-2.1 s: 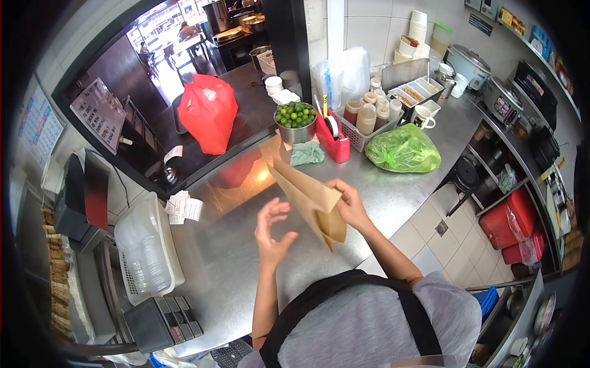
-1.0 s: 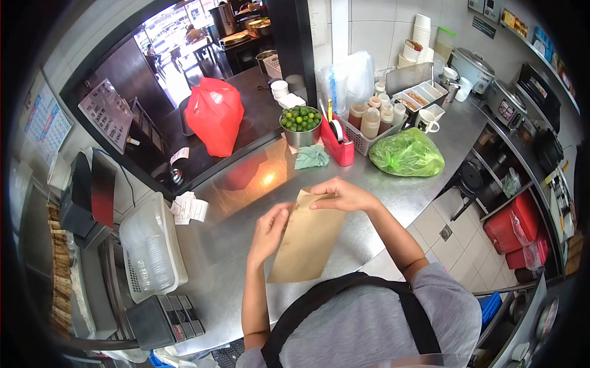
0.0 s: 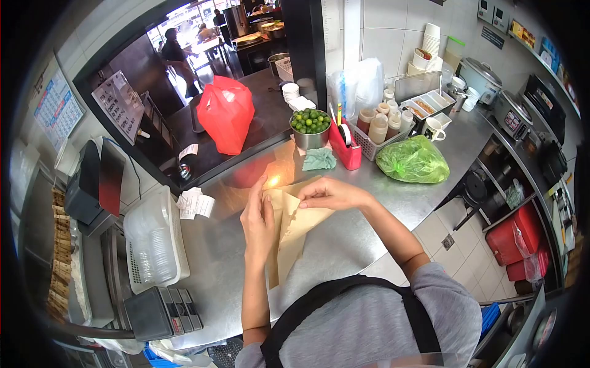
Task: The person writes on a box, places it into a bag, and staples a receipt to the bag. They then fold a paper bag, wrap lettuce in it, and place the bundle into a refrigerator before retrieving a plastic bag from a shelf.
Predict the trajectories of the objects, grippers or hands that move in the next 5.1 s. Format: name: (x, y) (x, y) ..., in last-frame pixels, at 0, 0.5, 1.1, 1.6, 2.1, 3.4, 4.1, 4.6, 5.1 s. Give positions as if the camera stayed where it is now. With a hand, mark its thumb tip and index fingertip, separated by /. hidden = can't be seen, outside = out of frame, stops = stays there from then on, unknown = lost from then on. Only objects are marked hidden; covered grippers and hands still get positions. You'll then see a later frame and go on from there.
brown paper bag: (289, 230) (301, 238) (287, 240) (281, 239) (271, 238) (264, 218) (275, 226) (267, 207) (269, 209)
left hand: (266, 197)/(266, 182) (292, 199)/(290, 196) (271, 204)/(268, 203) (257, 206)/(253, 204) (245, 202)/(240, 204) (231, 198)/(229, 196) (257, 201)/(256, 191) (225, 203)/(220, 204) (230, 206)/(225, 202)
right hand: (302, 208)/(303, 208) (298, 209)/(303, 209) (287, 200)/(291, 199) (301, 207)/(301, 203) (305, 206)/(309, 203) (286, 195)/(284, 181) (279, 192)/(279, 192) (309, 173)/(314, 175) (319, 156)/(322, 157)

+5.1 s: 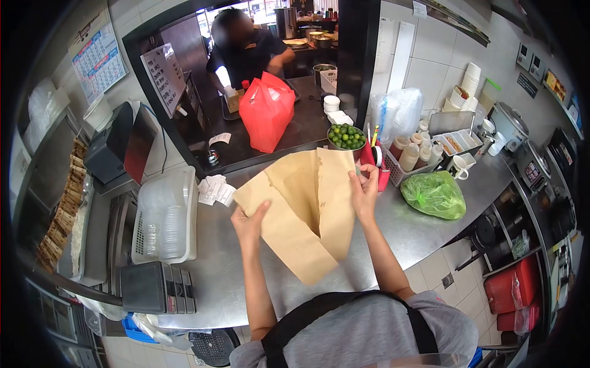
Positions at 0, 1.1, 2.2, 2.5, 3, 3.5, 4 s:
brown paper bag: (301, 212) (304, 242) (316, 238) (317, 239) (322, 228) stops
green plastic bag: (433, 195) (433, 195) (433, 195) (435, 196) (420, 223) (412, 228) (403, 234)
left hand: (262, 200)/(256, 196) (263, 226)/(254, 201) (313, 224)/(312, 207) (322, 226)/(321, 214) (420, 230)/(429, 217) (426, 216)/(429, 207) (416, 232)/(419, 233)
right hand: (356, 172)/(358, 173) (347, 217)/(348, 202) (339, 287)/(334, 269) (443, 195)/(445, 182) (428, 234)/(425, 226) (437, 210)/(434, 210) (428, 222)/(425, 228)

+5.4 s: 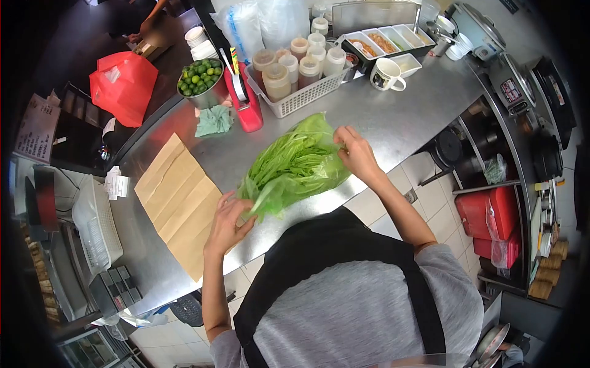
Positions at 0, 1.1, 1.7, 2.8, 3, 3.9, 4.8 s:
green plastic bag: (293, 167) (303, 175) (313, 168) (294, 172) (298, 168) (306, 165) (296, 166)
head of lettuce: (293, 162) (293, 162) (293, 162) (318, 179) (309, 173) (155, 163) (175, 242)
left hand: (253, 219)/(250, 208) (249, 221)/(248, 213) (320, 171)/(324, 152) (317, 169)/(317, 148) (297, 164)/(296, 140) (131, 166)/(140, 143) (193, 223)/(186, 206)
right hand: (344, 149)/(338, 142) (369, 172)/(365, 158) (372, 159)/(365, 151) (351, 151)/(349, 146) (347, 150)/(347, 144) (354, 161)/(350, 154) (353, 162)/(348, 155)

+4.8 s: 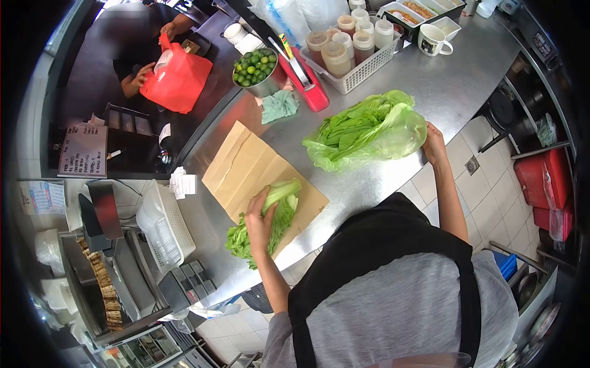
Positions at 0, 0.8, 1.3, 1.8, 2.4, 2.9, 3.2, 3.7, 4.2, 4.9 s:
green plastic bag: (373, 136) (384, 136) (371, 128) (362, 139) (361, 141) (352, 138) (352, 138) (355, 138) (361, 138) (368, 137)
head of lettuce: (360, 129) (360, 129) (355, 130) (347, 141) (352, 137) stops
white printed box: hidden hidden hidden (215, 87) (215, 87) (235, 115) (235, 115) (273, 92) (364, 71) (301, 148)
left hand: (276, 204)/(268, 188) (332, 164)/(320, 133) (389, 129)/(377, 95) (381, 144)/(376, 109) (350, 115)/(331, 88) (251, 97)/(232, 117) (242, 100)/(222, 122) (283, 100)/(261, 80) (377, 87)/(356, 56) (314, 169)/(293, 135)
right hand: (422, 129)/(417, 122) (409, 113)/(419, 96) (416, 110)/(413, 110) (405, 114)/(405, 113) (408, 112)/(404, 108) (429, 121)/(427, 115) (436, 129)/(432, 123) (397, 114)/(393, 110) (399, 136)/(396, 130) (361, 57)/(373, 57)

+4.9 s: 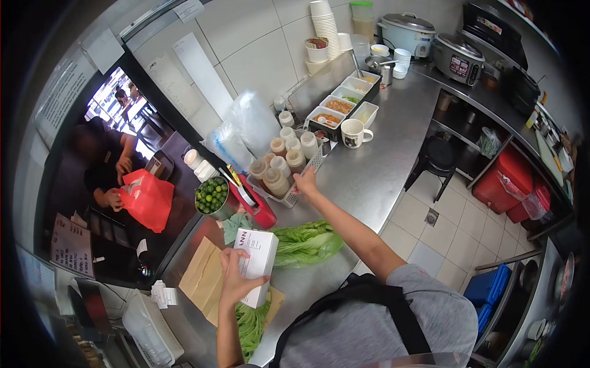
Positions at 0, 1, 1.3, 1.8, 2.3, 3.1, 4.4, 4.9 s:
green plastic bag: (304, 246) (304, 246) (305, 247) (308, 249) (316, 245) (267, 255) (338, 244) (288, 324)
head of lettuce: (299, 245) (299, 245) (296, 245) (294, 249) (295, 248) (243, 275) (237, 300) (237, 300)
white printed box: (254, 266) (331, 191) stops
left hand: (266, 279)/(245, 258) (336, 210)/(337, 190) (320, 238)/(319, 215) (319, 255)/(314, 229) (308, 256)/(300, 228) (231, 292)/(214, 277) (209, 321)/(197, 324) (315, 324)/(302, 305)
right hand: (293, 174)/(304, 170) (381, 207)/(376, 208) (336, 225)/(343, 222) (346, 222)/(342, 225) (345, 216)/(338, 218) (269, 226)/(257, 231) (371, 186)/(356, 187) (269, 294)/(259, 307)

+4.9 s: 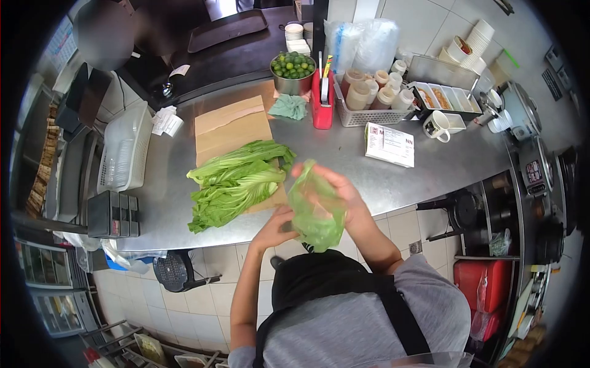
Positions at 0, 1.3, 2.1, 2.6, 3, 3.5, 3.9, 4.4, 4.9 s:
green plastic bag: (316, 208) (361, 231) outside outside (142, 367) (107, 347) (90, 304) (71, 292) hidden
left hand: (299, 239)/(301, 212) (268, 293)/(266, 286) outside outside outside (102, 347)/(100, 347) (84, 312)/(82, 309) (66, 294)/(65, 294) (76, 263)/(73, 254)
right hand: (317, 166)/(297, 171) (363, 224)/(354, 228) outside outside outside (100, 347)/(96, 346) (83, 305)/(81, 301) (67, 295)/(62, 290) (132, 306)/(135, 306)

